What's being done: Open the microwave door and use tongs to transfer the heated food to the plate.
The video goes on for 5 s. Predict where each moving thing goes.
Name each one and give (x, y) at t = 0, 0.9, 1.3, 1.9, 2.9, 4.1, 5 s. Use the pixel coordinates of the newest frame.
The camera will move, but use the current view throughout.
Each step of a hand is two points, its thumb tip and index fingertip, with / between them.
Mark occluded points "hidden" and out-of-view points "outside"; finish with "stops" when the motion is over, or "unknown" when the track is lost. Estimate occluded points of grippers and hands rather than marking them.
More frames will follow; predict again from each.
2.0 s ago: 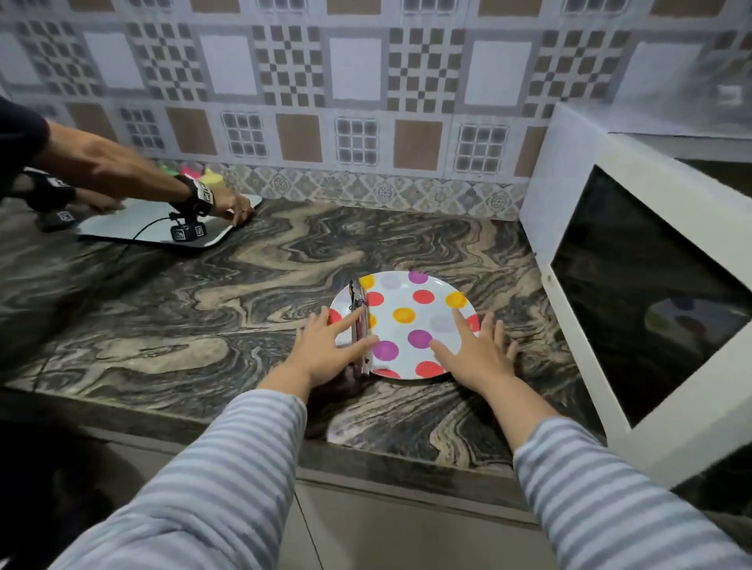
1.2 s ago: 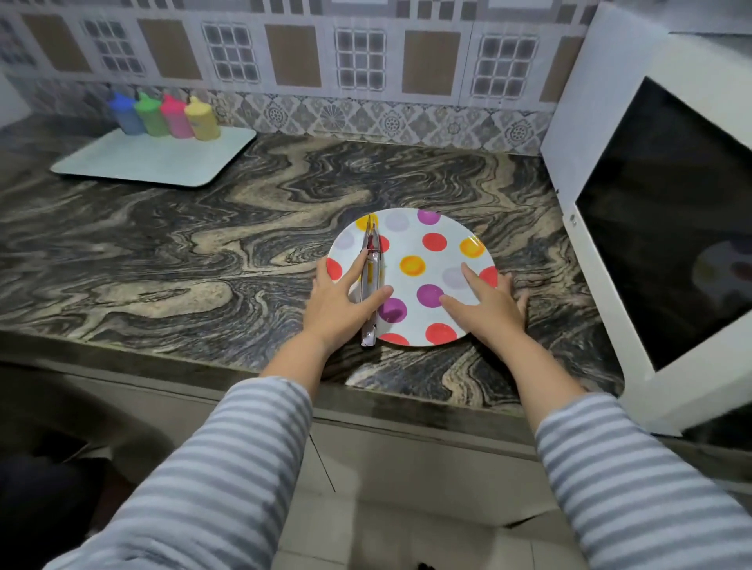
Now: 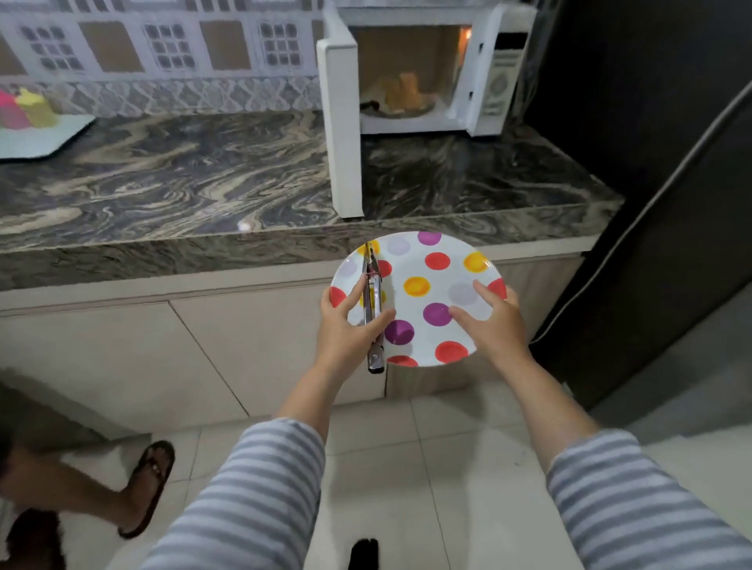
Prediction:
white polka-dot plate: (417, 299) (473, 165) (458, 159) (455, 154) stops
metal tongs: (374, 307) (443, 171) (435, 166) (432, 163) (436, 150) (440, 140) (422, 96)
left hand: (394, 308)/(367, 272) (459, 169)/(440, 147) (451, 159)/(428, 146) (447, 152)/(421, 150) (421, 167)/(407, 156) (447, 116)/(446, 130) (430, 155)/(407, 151)
right hand: (450, 305)/(475, 282) (497, 170)/(513, 158) (476, 160)/(484, 152) (474, 154)/(476, 147) (446, 138)/(439, 151) (449, 129)/(439, 147) (423, 101)/(436, 111)

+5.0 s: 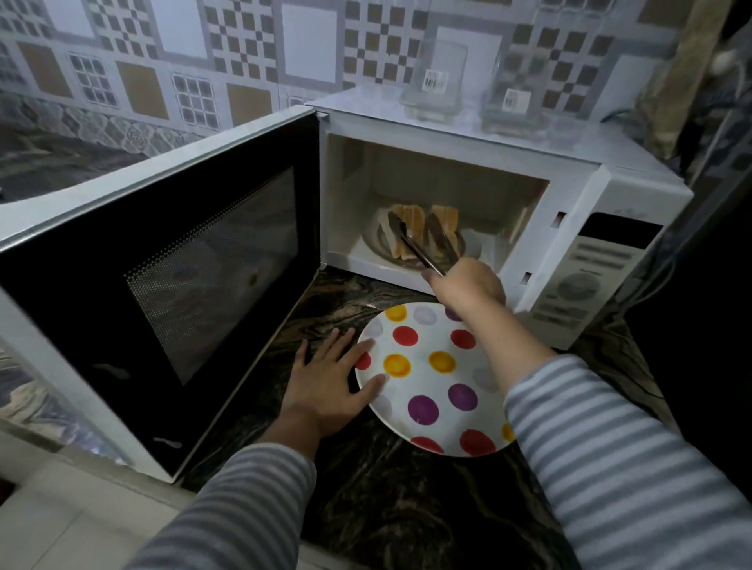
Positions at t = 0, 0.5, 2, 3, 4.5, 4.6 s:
metal tongs: (431, 255) (415, 241) (452, 325) (452, 249) (505, 333) (495, 320)
toasted sandwich half: (404, 230) (404, 228) (417, 347) stops
toasted sandwich half: (445, 228) (445, 228) (445, 228) (446, 231) (468, 353) (468, 353)
left hand: (383, 375)/(371, 333) (385, 375)/(370, 329) (376, 368)/(356, 324) stops
right hand: (424, 267)/(447, 285) (417, 247)/(429, 260) (447, 352)/(478, 337) (456, 262)/(466, 274) (516, 368)/(537, 345) (512, 358)/(528, 331)

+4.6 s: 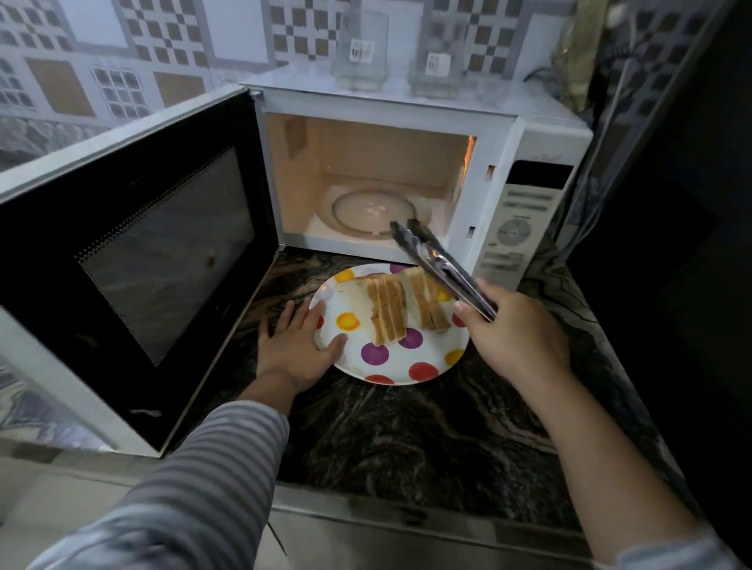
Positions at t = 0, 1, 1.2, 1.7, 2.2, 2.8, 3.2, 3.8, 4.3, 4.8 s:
white polka-dot plate: (390, 322) (390, 322) (390, 322) (390, 322) (390, 322) (390, 322) (382, 325) (372, 403) outside hidden
metal tongs: (444, 270) (361, 309) (360, 309) (348, 320) (350, 330) (356, 338) (356, 338) (336, 422) outside hidden
toasted sandwich half: (377, 306) (377, 306) (377, 306) (377, 306) (377, 306) (377, 306) (377, 306) (359, 372) outside outside
toasted sandwich half: (424, 299) (424, 299) (424, 299) (424, 299) (424, 299) (424, 299) (424, 299) (422, 375) outside hidden
left hand: (344, 331)/(321, 294) (337, 326)/(340, 304) (345, 320)/(351, 300) (337, 335)/(297, 302) (331, 345)/(305, 310) (332, 323)/(313, 291) (334, 328)/(320, 296) (316, 411)/(289, 356) outside outside
right hand: (458, 297)/(471, 273) (380, 335)/(397, 307) (381, 321)/(402, 313) (363, 341)/(384, 345) (374, 331)/(388, 333) (443, 318)/(444, 300) (439, 326)/(440, 306) (443, 398)/(456, 352) outside outside

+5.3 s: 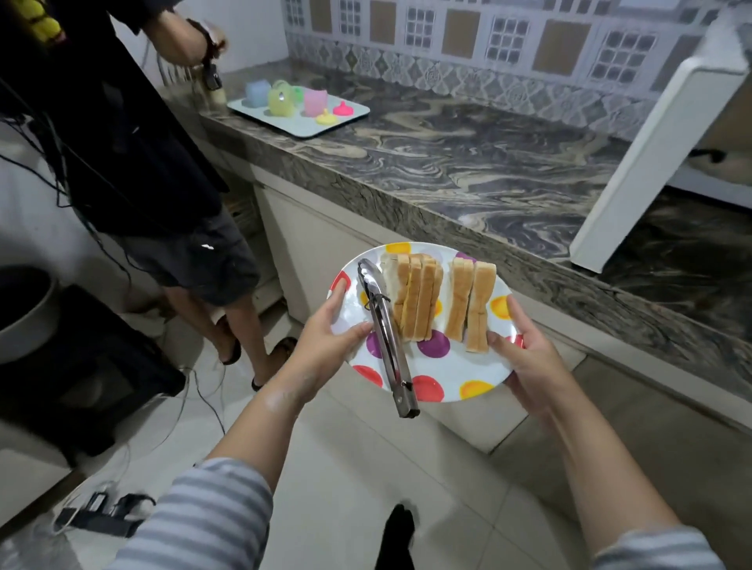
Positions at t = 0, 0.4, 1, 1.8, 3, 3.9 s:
white polka-dot plate: (424, 321) (450, 220) (492, 175) (499, 179) stops
metal tongs: (388, 337) (419, 211) (463, 142) (480, 109) (480, 109) hidden
toasted sandwich half: (414, 295) (442, 202) (491, 163) (501, 175) stops
toasted sandwich half: (470, 303) (489, 199) (524, 161) (533, 167) stops
white microwave door with dark window: (658, 147) (658, 147) (658, 147) (658, 147) (635, 132) outside
left hand: (374, 321)/(346, 273) (410, 207)/(390, 174) (463, 144)/(454, 120) (469, 160)/(466, 141) (688, 44)/(724, 3) outside
right hand: (479, 330)/(492, 287) (497, 226)/(511, 190) (531, 173)/(555, 167) (541, 181)/(553, 178) (674, 53)/outside outside

